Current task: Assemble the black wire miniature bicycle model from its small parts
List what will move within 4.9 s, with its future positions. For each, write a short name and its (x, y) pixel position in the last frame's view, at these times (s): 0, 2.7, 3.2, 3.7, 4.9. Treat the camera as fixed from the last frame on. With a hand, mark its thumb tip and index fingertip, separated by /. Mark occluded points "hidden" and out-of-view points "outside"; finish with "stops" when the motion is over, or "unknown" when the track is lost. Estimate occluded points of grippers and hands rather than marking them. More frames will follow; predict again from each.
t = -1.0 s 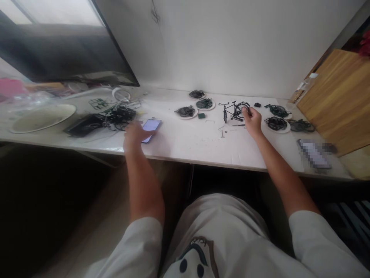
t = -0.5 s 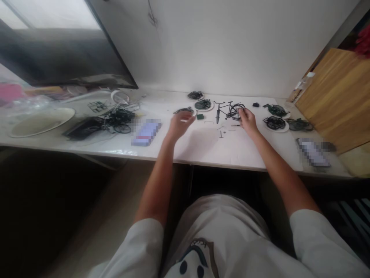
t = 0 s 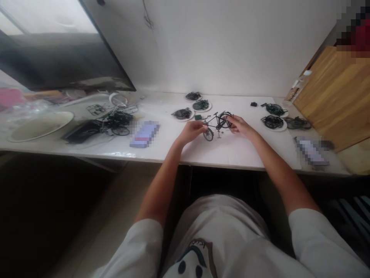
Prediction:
black miniature bicycle model: (216, 124) (138, 106) stops
left hand: (208, 128)/(206, 130) (141, 106)/(137, 108) (142, 108)/(138, 111) (144, 102)/(135, 100) (173, 106)/(173, 105)
right hand: (226, 118)/(227, 120) (230, 113)/(227, 117) (232, 112)/(229, 116) (236, 111)/(234, 114) (236, 114)/(237, 122)

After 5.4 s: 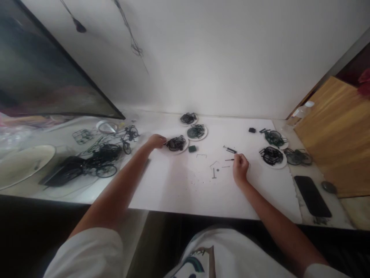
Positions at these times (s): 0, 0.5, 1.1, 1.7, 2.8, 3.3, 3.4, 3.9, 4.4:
small white dish: (175, 147) (172, 149) (181, 164) (212, 165) (184, 143) (160, 137) (159, 137) (164, 138) (161, 139)
bunch of black bicycle parts: (174, 145) (171, 147) (180, 163) (212, 163) (223, 168) stops
small black screwdriver: (231, 160) (229, 158) (231, 161) (233, 157) (243, 154) (247, 152) (248, 152) hidden hidden
right hand: (236, 154)/(238, 163) (235, 153)/(237, 162) (237, 155)/(238, 164) (227, 155)/(228, 158) (237, 149)/(237, 152) (243, 147)/(243, 152) (243, 148)/(243, 152) (224, 166)/(226, 157) (224, 164)/(225, 161)

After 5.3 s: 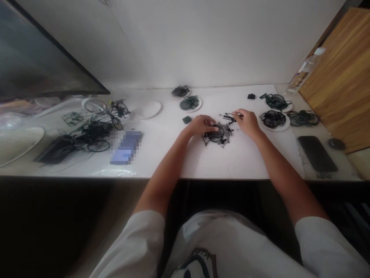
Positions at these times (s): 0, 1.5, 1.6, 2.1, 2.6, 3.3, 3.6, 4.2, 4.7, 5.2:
small black screwdriver: (239, 115) (234, 119) (233, 120) (227, 128) (233, 122) (236, 120) (243, 114) (243, 116) (238, 122) (242, 120)
miniature spoked wheel: hidden hidden hidden hidden hidden hidden (235, 115) (243, 122) hidden hidden
left hand: (218, 129)/(215, 124) (211, 124)/(213, 123) stops
right hand: (231, 115)/(231, 116) (226, 123)/(230, 116) (225, 123)/(226, 117) (220, 130)/(220, 130) (226, 122)/(227, 124) (229, 120)/(231, 119) (237, 112)/(238, 115) (239, 119)/(241, 116) (233, 124)/(233, 124) (239, 123)/(239, 123)

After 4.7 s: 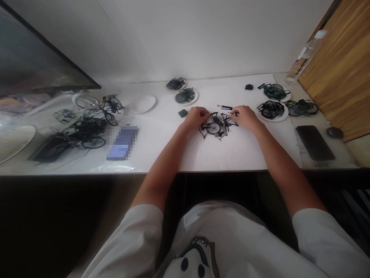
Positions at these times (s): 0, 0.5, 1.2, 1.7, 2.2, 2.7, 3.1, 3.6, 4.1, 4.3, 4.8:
small black screwdriver: (235, 114) (239, 112) (230, 116) (228, 117) (226, 121) (230, 113) (233, 112) (233, 113) (235, 109) stops
left hand: (209, 115)/(209, 116) (209, 115)/(209, 116) (210, 115)/(209, 115) (209, 115)/(209, 115) (209, 115)/(209, 115) (209, 115)/(209, 115) (210, 114)/(209, 116) (215, 129)/(212, 116) (215, 117)/(211, 116) (210, 109)/(207, 115) (209, 111)/(208, 114)
right hand: (230, 116)/(230, 116) (236, 115)/(236, 115) (224, 119)/(225, 118) (220, 121)/(223, 119) (220, 124)/(222, 123) (223, 113)/(224, 113) (230, 114)/(228, 113) (227, 115)/(228, 115) (229, 109)/(230, 110) (229, 107)/(230, 108) (231, 110)/(233, 108)

